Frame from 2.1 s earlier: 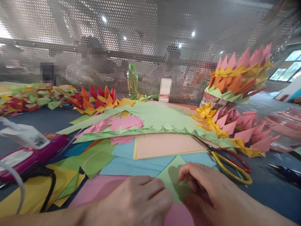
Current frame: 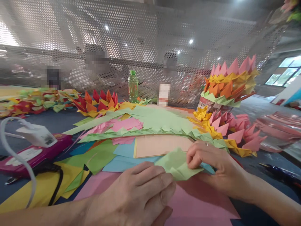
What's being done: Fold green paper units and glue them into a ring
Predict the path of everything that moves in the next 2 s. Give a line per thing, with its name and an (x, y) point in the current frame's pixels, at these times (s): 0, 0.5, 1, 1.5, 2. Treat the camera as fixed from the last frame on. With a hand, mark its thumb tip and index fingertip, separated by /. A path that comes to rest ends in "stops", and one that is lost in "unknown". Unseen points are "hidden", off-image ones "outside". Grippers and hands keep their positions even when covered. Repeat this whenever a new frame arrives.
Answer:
light green folded paper square: (178, 165) (172, 177) (169, 173) (169, 173) (168, 170)
left hand: (172, 202)/(178, 195) (170, 203)/(168, 196) (173, 215)/(167, 205) (173, 216)/(170, 206) (176, 215)/(177, 196)
right hand: (191, 168)/(194, 172) (188, 191)/(188, 199) (176, 182)/(187, 184) stops

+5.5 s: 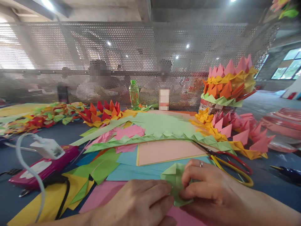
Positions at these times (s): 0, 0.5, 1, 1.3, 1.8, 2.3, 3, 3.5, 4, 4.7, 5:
light green folded paper square: (176, 182) (174, 181) (173, 180) (174, 181) (174, 180) (171, 179) (172, 182) (173, 181) (173, 179) (168, 181) (168, 182)
left hand: (176, 217)/(175, 206) (175, 223)/(177, 207) unknown
right hand: (186, 204)/(187, 207) (179, 189)/(190, 192) (178, 187)/(188, 190) (189, 183)/(188, 194) (180, 197)/(185, 196) (188, 194)/(180, 199) (189, 207)/(174, 223) (185, 210)/(174, 225) (187, 208)/(169, 217) (184, 212)/(172, 220) (188, 210)/(172, 220)

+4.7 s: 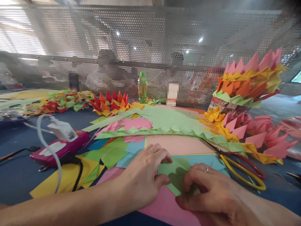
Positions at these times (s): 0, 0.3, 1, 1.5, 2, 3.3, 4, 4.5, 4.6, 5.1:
light green folded paper square: (176, 174) (176, 174) (178, 176) (172, 173) (172, 172) (179, 174) (186, 177) (183, 175) (183, 177) (182, 185)
left hand: (165, 179)/(168, 168) (158, 171)/(166, 163) (170, 210)/(174, 212) (169, 210)/(182, 211) (170, 209)/(181, 204) (170, 210)/(174, 220) (170, 200)/(188, 207) (167, 192)/(180, 196) (166, 194)/(178, 198) (173, 205)/(178, 209)
right hand: (192, 205)/(179, 210) (195, 204)/(179, 210) (198, 194)/(185, 195) (179, 181)/(190, 183) (179, 179)/(189, 182) (183, 168)/(183, 163) (197, 167)/(187, 170) (188, 189)/(179, 188) (191, 190)/(181, 187) (188, 205)/(197, 203)

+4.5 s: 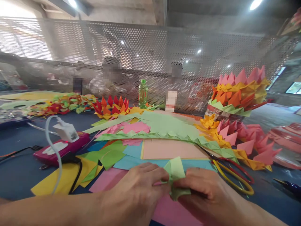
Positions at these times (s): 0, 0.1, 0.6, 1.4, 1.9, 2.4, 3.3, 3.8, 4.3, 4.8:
light green folded paper square: (176, 177) (176, 180) (175, 187) (171, 183) (173, 179) (175, 180) (179, 183) (180, 176) (178, 188) (174, 184)
left hand: (160, 193)/(172, 197) (160, 194)/(170, 199) (165, 203)/(170, 209) (163, 209)/(168, 214) (166, 206)/(172, 209) (164, 208)/(173, 217) (161, 210)/(167, 219) (164, 199)/(173, 196) (164, 202)/(173, 202) (166, 210)/(171, 213)
right hand: (180, 191)/(172, 190) (183, 193)/(174, 189) (179, 206)/(188, 204) (180, 183)/(186, 195) (180, 184)/(186, 194) (181, 189)/(186, 188) (198, 179)/(180, 163) (194, 179)/(192, 186) (186, 199)/(188, 204) (179, 188)/(188, 193)

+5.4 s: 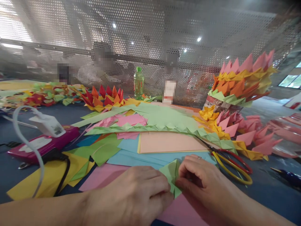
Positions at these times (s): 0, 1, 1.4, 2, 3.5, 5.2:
light green folded paper square: (172, 176) (178, 177) (177, 176) (179, 177) (176, 186) (182, 187)
left hand: (164, 210)/(173, 206) (169, 215)/(174, 204) (168, 208)/(175, 203) (172, 214)/(175, 202) outside/(173, 221) (168, 224)/(173, 219)
right hand: (176, 181)/(186, 184) (193, 171)/(186, 170) (186, 179)/(190, 181) (195, 186)/(197, 188) (190, 194)/(192, 209) unknown

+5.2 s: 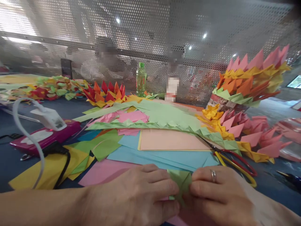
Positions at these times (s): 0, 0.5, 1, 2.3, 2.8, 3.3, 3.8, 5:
light green folded paper square: (182, 186) (182, 187) (183, 188) (180, 178) (176, 180) (176, 181) (177, 179) (176, 178)
left hand: (167, 222)/(171, 219) (168, 225)/(169, 220) outside/(174, 219) outside/(185, 200) outside/(156, 214) (171, 225)/(158, 211) (172, 224)/(158, 211) outside/(164, 213)

